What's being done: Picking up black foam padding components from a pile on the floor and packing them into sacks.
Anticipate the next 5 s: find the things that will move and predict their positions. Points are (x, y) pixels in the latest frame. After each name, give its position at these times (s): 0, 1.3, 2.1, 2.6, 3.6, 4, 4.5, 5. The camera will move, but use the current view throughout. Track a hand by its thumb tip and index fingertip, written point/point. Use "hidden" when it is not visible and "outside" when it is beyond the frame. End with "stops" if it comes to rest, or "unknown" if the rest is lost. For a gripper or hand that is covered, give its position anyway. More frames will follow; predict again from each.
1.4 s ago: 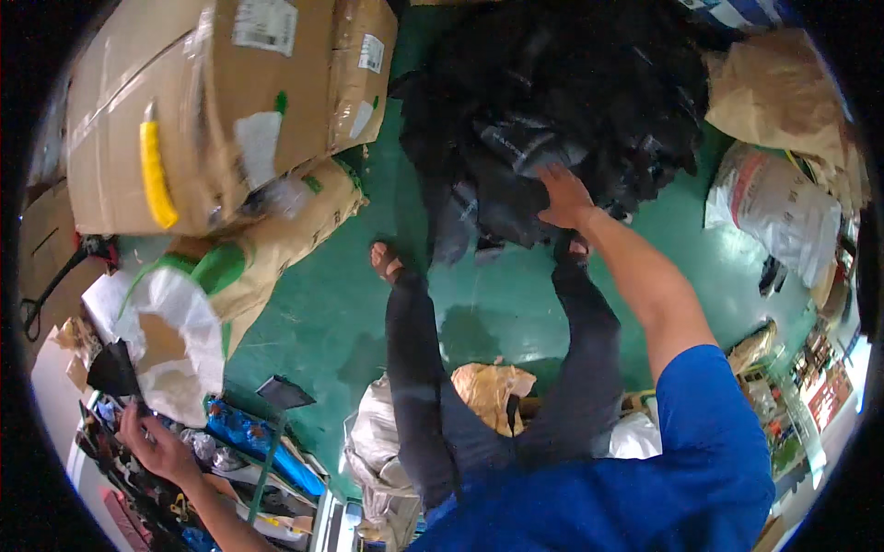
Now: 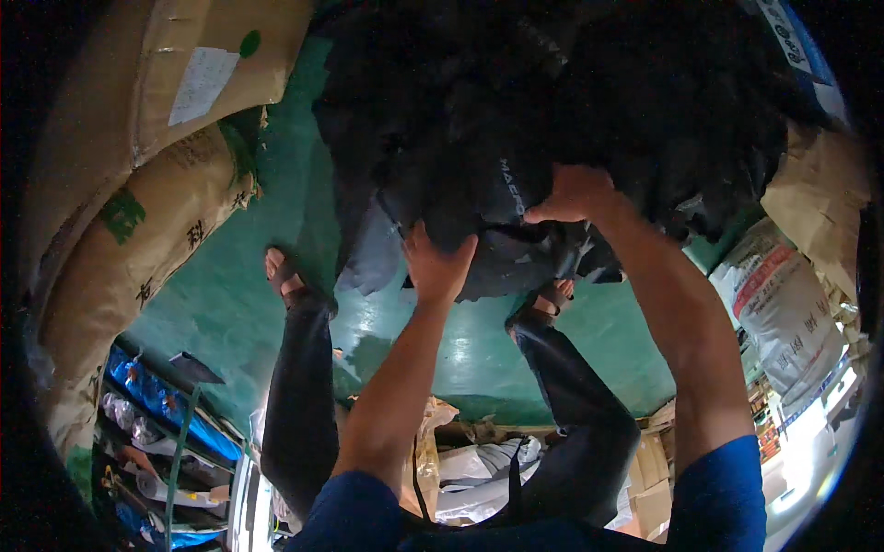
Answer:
brown and green paper sack with white lining: (131, 248) (131, 248) (131, 248) (131, 248) (131, 248) (131, 248) (131, 248) (160, 227)
bunch of black foam pads: (490, 186) (520, 201) outside hidden hidden hidden (98, 489) hidden
left hand: (470, 241)/(417, 221) (498, 234)/(497, 217) unknown
right hand: (537, 223)/(560, 169) (554, 196)/(545, 186) unknown

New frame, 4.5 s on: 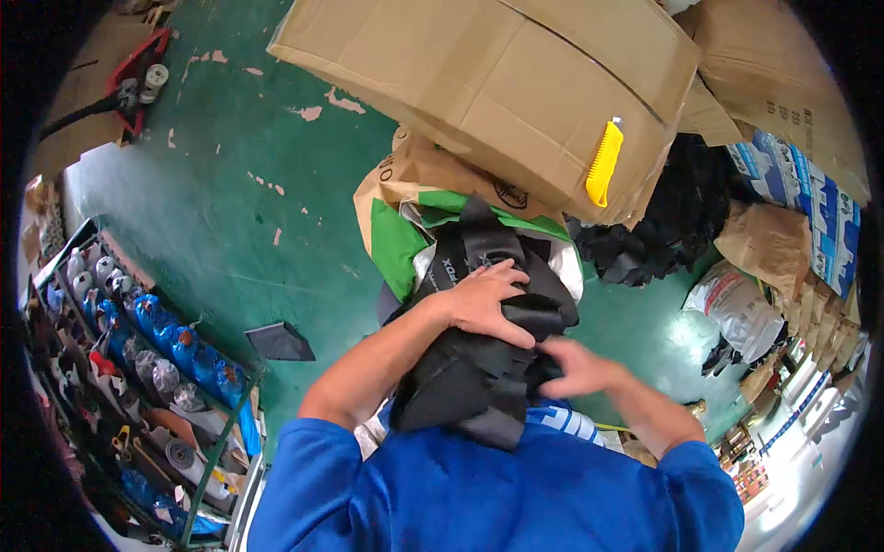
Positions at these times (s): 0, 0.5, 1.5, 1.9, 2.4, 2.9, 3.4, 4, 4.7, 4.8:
brown and green paper sack with white lining: (428, 207) (425, 198) (469, 236) (435, 207) (371, 190) (324, 206) stops
bunch of black foam pads: (483, 324) (481, 318) (467, 196) hidden hidden hidden hidden hidden hidden hidden
left hand: (522, 347)/(519, 294) (518, 303)/(523, 270) (455, 168)/(436, 140) (380, 258)/(372, 235) (305, 267)/(303, 236) (290, 330)/(283, 307) (499, 346)/(484, 333) (507, 334)/(492, 323) (503, 340)/(490, 328) (500, 340)/(489, 329)
right hand: (543, 389)/(530, 351) (517, 225)/(513, 222) (548, 267)/(583, 246) (586, 243)/(585, 230) (569, 273)/(576, 235) (620, 325)/(633, 314) (622, 224)/(641, 207) (617, 221)/(637, 204) (631, 218)/(647, 199) (636, 222)/(651, 205)

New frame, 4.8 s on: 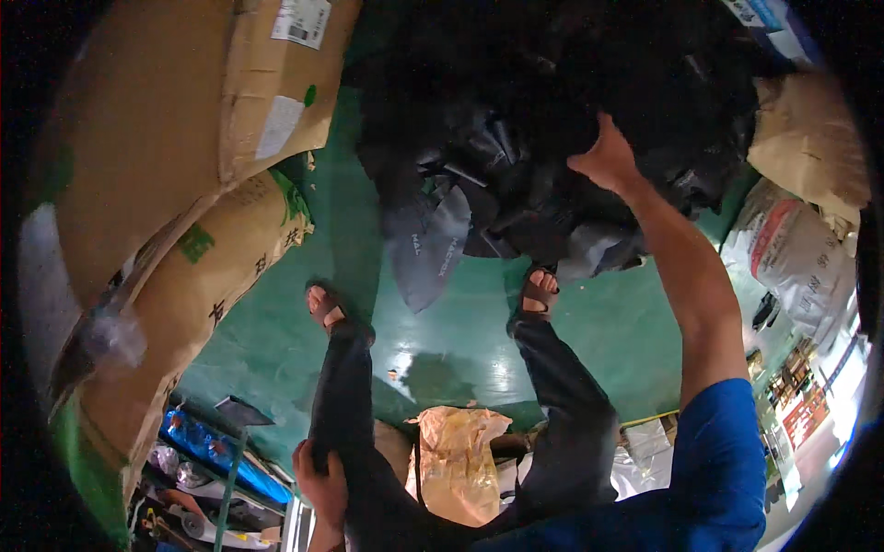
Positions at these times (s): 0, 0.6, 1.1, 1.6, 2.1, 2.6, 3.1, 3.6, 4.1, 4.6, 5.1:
brown and green paper sack with white lining: (180, 304) (180, 304) (180, 304) (233, 283) (242, 278) (188, 311) (176, 317) stops
bunch of black foam pads: (559, 124) (578, 475) hidden hidden (119, 416) hidden hidden hidden hidden hidden hidden
bunch of black foam pads: hidden hidden hidden hidden hidden hidden hidden hidden (605, 136) (601, 128) (640, 136)
right hand: (577, 159)/(601, 113) (689, 521)/(667, 419) unknown

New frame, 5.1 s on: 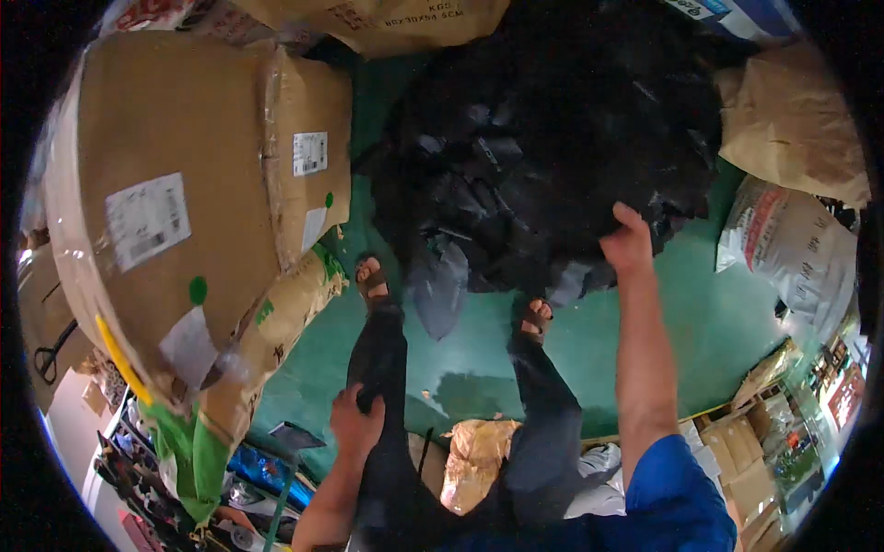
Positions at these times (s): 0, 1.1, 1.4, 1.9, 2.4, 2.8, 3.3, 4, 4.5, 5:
brown and green paper sack with white lining: (242, 373) (242, 373) (242, 373) (242, 373) (262, 359) (250, 349) stops
bunch of black foam pads: (580, 186) hidden (151, 491) (210, 444) hidden hidden hidden hidden hidden hidden
left hand: (379, 400)/(360, 386) outside (169, 513)/(166, 484) (186, 443)/(200, 427) (195, 415)/(216, 404) (240, 487)/(214, 467) (388, 340)/(377, 312) (404, 356)/(396, 322) (414, 357)/(404, 325) (421, 360)/(412, 326)

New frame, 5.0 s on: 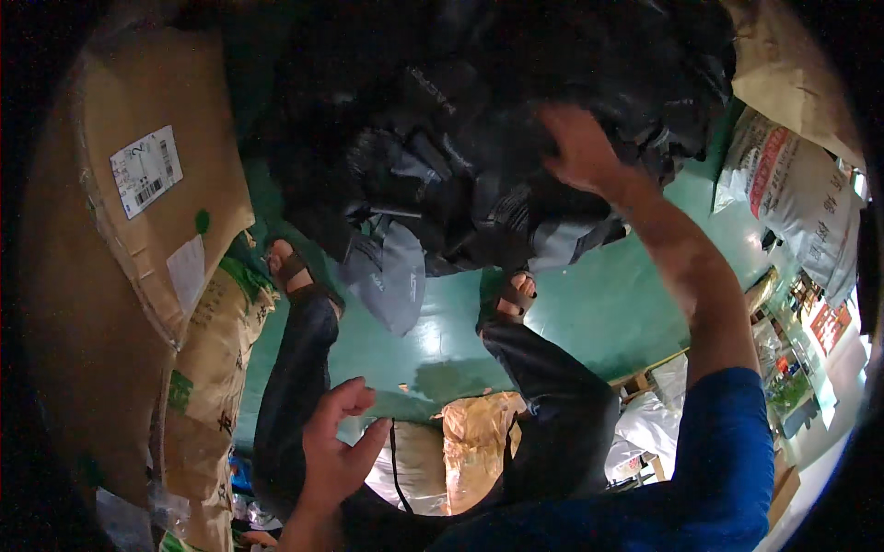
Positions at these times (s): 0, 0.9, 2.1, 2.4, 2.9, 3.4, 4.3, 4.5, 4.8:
bunch of black foam pads: hidden (543, 209) (577, 213) (577, 210) (591, 255) outside outside (229, 534) (199, 523)
left hand: (384, 426)/(359, 385) (397, 420)/(374, 379) (568, 213)/(555, 153) (567, 234)/(558, 191) (606, 282)/(591, 250) outside outside outside/(239, 550) outside/(208, 536)
right hand: (555, 159)/(541, 102) (579, 222)/(562, 178) (580, 247)/(589, 241) (584, 241)/(582, 232) (612, 273)/(590, 254) (654, 519)/(630, 469) outside/(201, 548) (203, 535)/(199, 512) (190, 530)/(153, 507)

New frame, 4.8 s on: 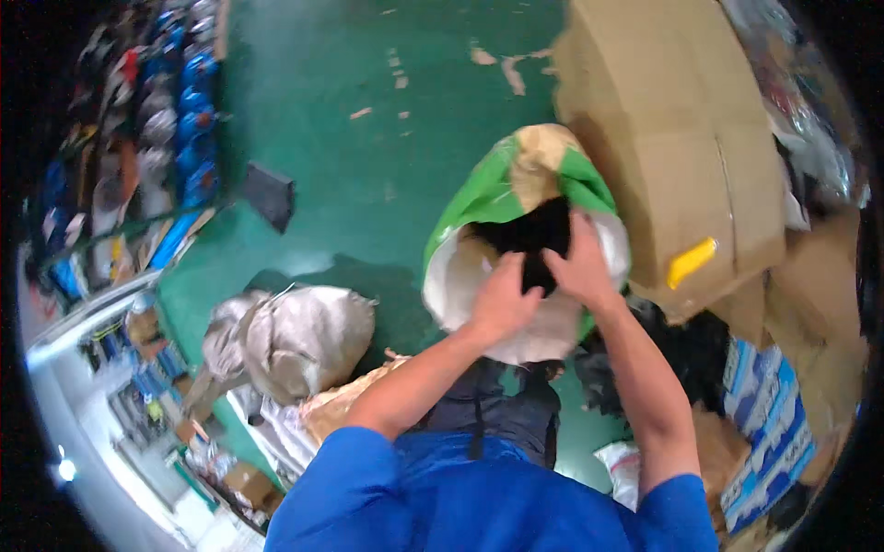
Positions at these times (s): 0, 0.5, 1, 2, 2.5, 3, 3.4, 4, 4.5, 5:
brown and green paper sack with white lining: (525, 235) (524, 231) (579, 205) (604, 189) (647, 197) (647, 197) (647, 197) hidden hidden hidden
folded black fabric sheet: (269, 196) (269, 196) (269, 196) (269, 196) (269, 196) (266, 197) (218, 202) (134, 180) (126, 182) (129, 194)
left hand: (540, 289)/(523, 253) (469, 193)/(469, 166) (474, 102)/(462, 101) (316, 307)/(314, 301) (272, 281)/(271, 280) (266, 292)/(267, 295) (255, 241)/(256, 247) (164, 184)/(167, 178) (125, 194)/(132, 188) (137, 198)/(141, 195)
right hand: (557, 250)/(579, 213) (610, 258)/(620, 233) (684, 209)/(686, 206) (431, 212)/(446, 190) (284, 189)/(294, 174) (291, 176)/(296, 171) (238, 186)/(240, 187) (150, 165)/(152, 166) (146, 141)/(151, 156) (137, 181)/(148, 179)

